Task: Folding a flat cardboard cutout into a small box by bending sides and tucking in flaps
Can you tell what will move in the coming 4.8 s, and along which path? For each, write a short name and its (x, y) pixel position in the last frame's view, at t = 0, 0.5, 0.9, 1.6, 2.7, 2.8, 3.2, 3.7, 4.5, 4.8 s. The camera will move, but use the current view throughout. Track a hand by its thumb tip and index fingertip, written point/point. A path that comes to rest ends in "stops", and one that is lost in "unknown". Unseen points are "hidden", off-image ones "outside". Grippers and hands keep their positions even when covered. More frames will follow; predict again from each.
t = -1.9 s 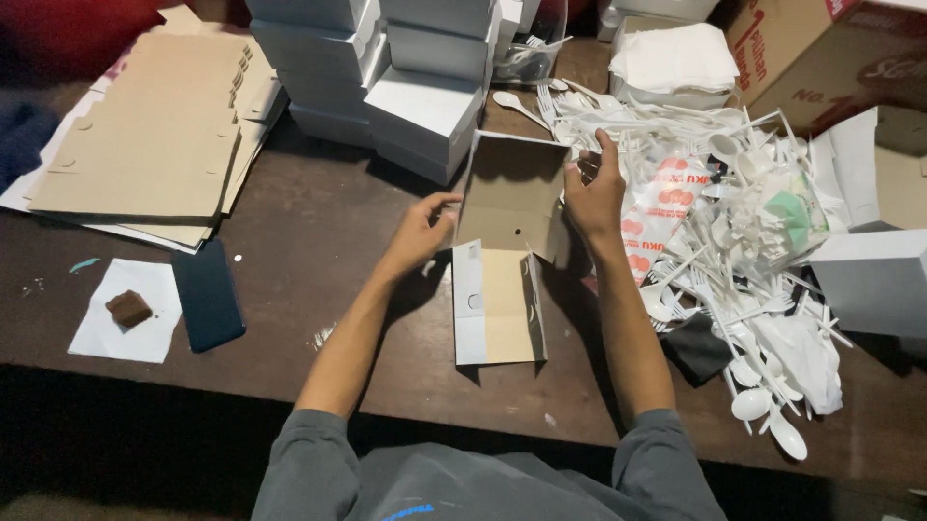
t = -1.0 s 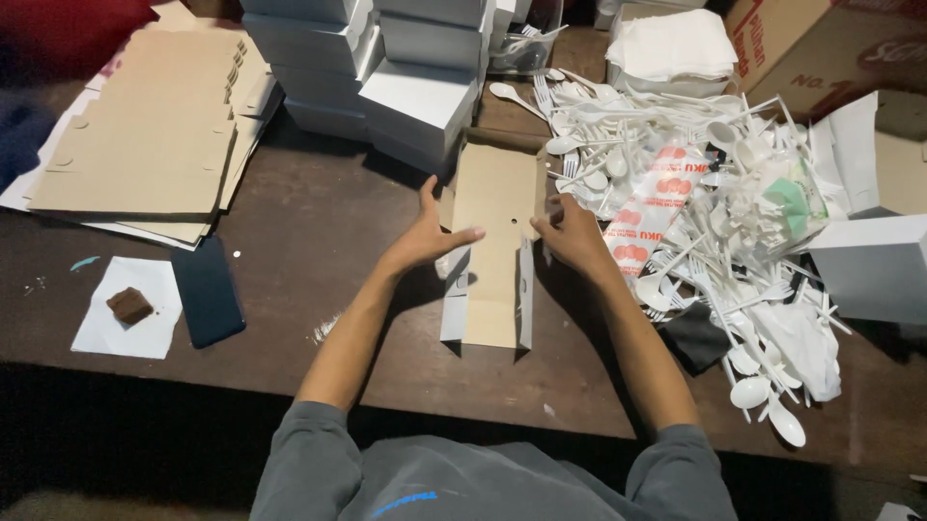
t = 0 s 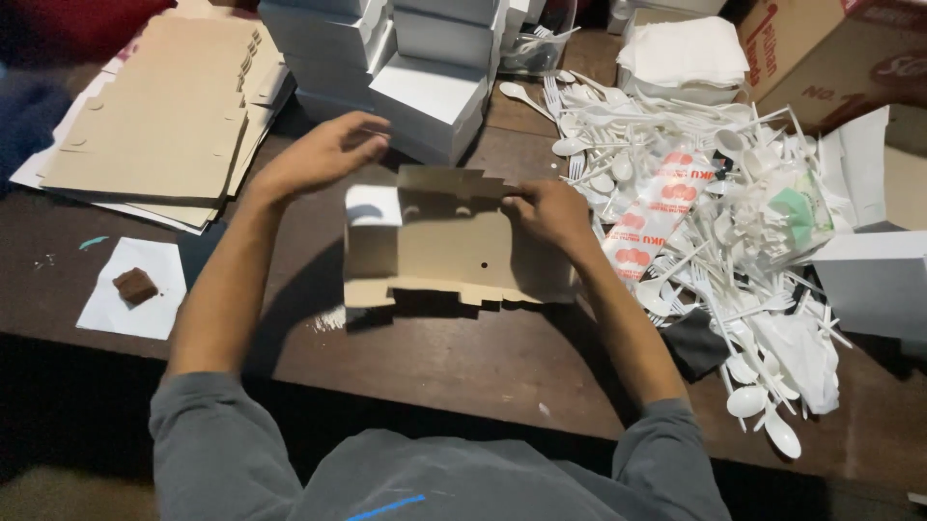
brown and white cardboard box cutout: (458, 246) (492, 275) (486, 286) (487, 246) (496, 243) (497, 242) (495, 244) (488, 250) (497, 259) (512, 249)
left hand: (384, 144)/(388, 126) (401, 214)/(391, 180) (411, 191)/(417, 155) (521, 174)/(524, 167) (526, 178)/(523, 166) (525, 179)/(521, 169) (521, 175)/(519, 172) (521, 172)/(517, 169) (529, 207)/(534, 202) (475, 154)/(454, 139)
right hand: (512, 201)/(512, 198) (534, 266)/(560, 269) (528, 225)/(535, 206) (551, 207)/(555, 204) (549, 167)/(551, 183) (549, 169)/(550, 182) (540, 170)/(543, 180) (536, 170)/(536, 177) (564, 169)/(562, 176) (587, 167)/(584, 170)

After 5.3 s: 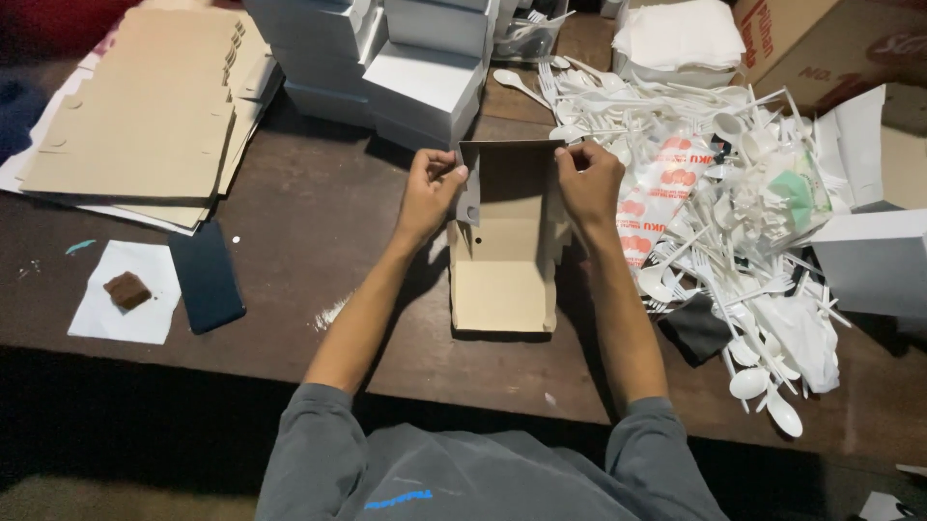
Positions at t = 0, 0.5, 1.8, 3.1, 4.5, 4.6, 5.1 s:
brown and white cardboard box cutout: (505, 240) (516, 247) (516, 251) (523, 250) stops
left hand: (462, 167)/(449, 157) (470, 181)/(457, 179) (455, 145)/(439, 161) (456, 180)/(457, 183) (468, 179)/(470, 181) stops
right hand: (560, 151)/(559, 154) (486, 174)/(496, 159) (447, 227)/(444, 220) (500, 181)/(511, 173) (485, 182)/(486, 181) (486, 182)/(486, 183) (482, 188)/(489, 194)

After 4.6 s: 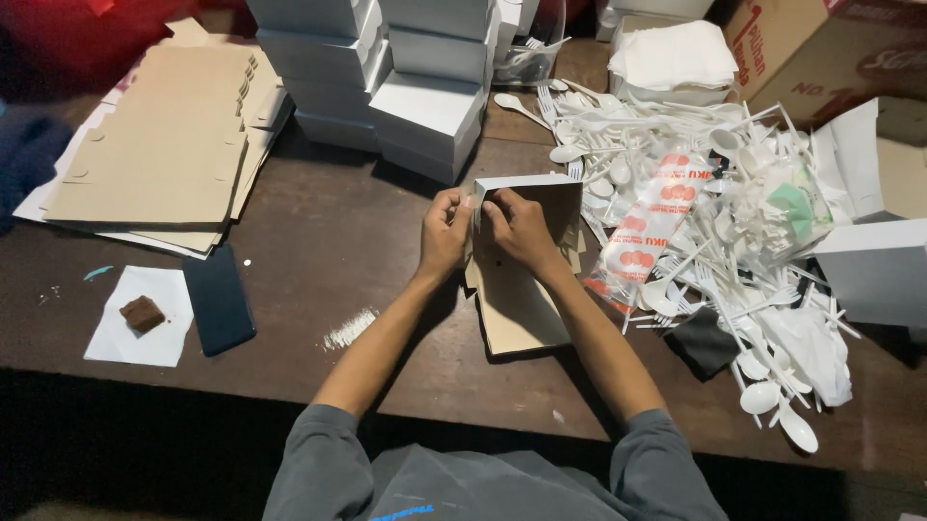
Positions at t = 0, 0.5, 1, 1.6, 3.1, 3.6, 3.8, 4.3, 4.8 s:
left hand: (469, 198)/(470, 203) (469, 203)/(478, 201) (473, 204)/(471, 214) (484, 206)/(487, 187) (475, 258)/(458, 248) (469, 231)/(465, 238) (469, 230)/(458, 223) (481, 232)/(478, 217) (482, 255)/(482, 237)
right hand: (486, 202)/(487, 202) (484, 207)/(490, 213) (479, 211)/(484, 211) (484, 211)/(484, 215) (575, 239)/(587, 229) (557, 256)/(560, 249) (556, 253)/(582, 209) (562, 244)/(566, 206) (565, 233)/(575, 236)

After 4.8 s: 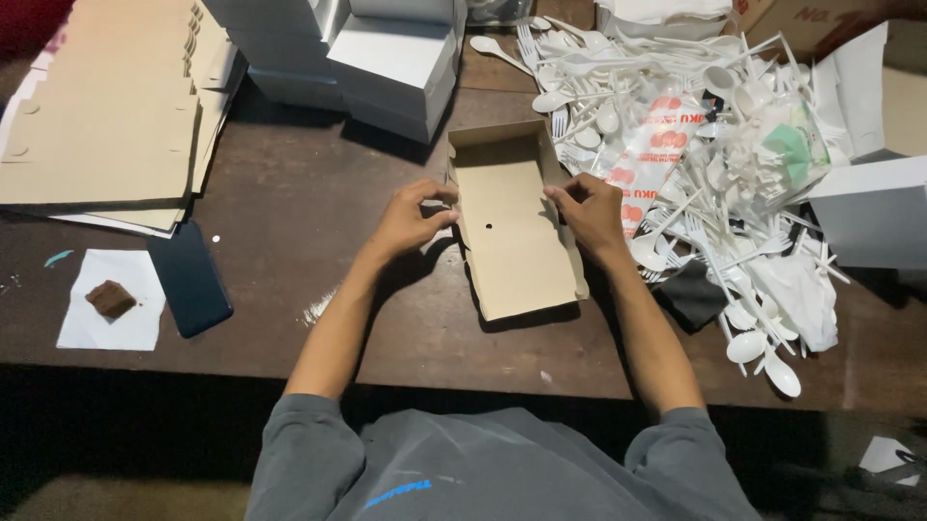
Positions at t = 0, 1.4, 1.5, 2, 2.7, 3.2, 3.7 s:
brown and white cardboard box cutout: (516, 223) (494, 256) (491, 248) (468, 234) (469, 229) stops
left hand: (460, 215)/(459, 196) (473, 216)/(471, 171) (458, 199)/(466, 178) (427, 224)/(422, 165) (440, 213)/(418, 162) (457, 198)/(457, 191) (458, 191)/(455, 190)
right hand: (547, 187)/(558, 190) (506, 199)/(492, 195) (497, 183)/(482, 157) (491, 209)/(507, 147) (483, 208)/(480, 197) (484, 200)/(477, 190) (486, 196)/(494, 194)

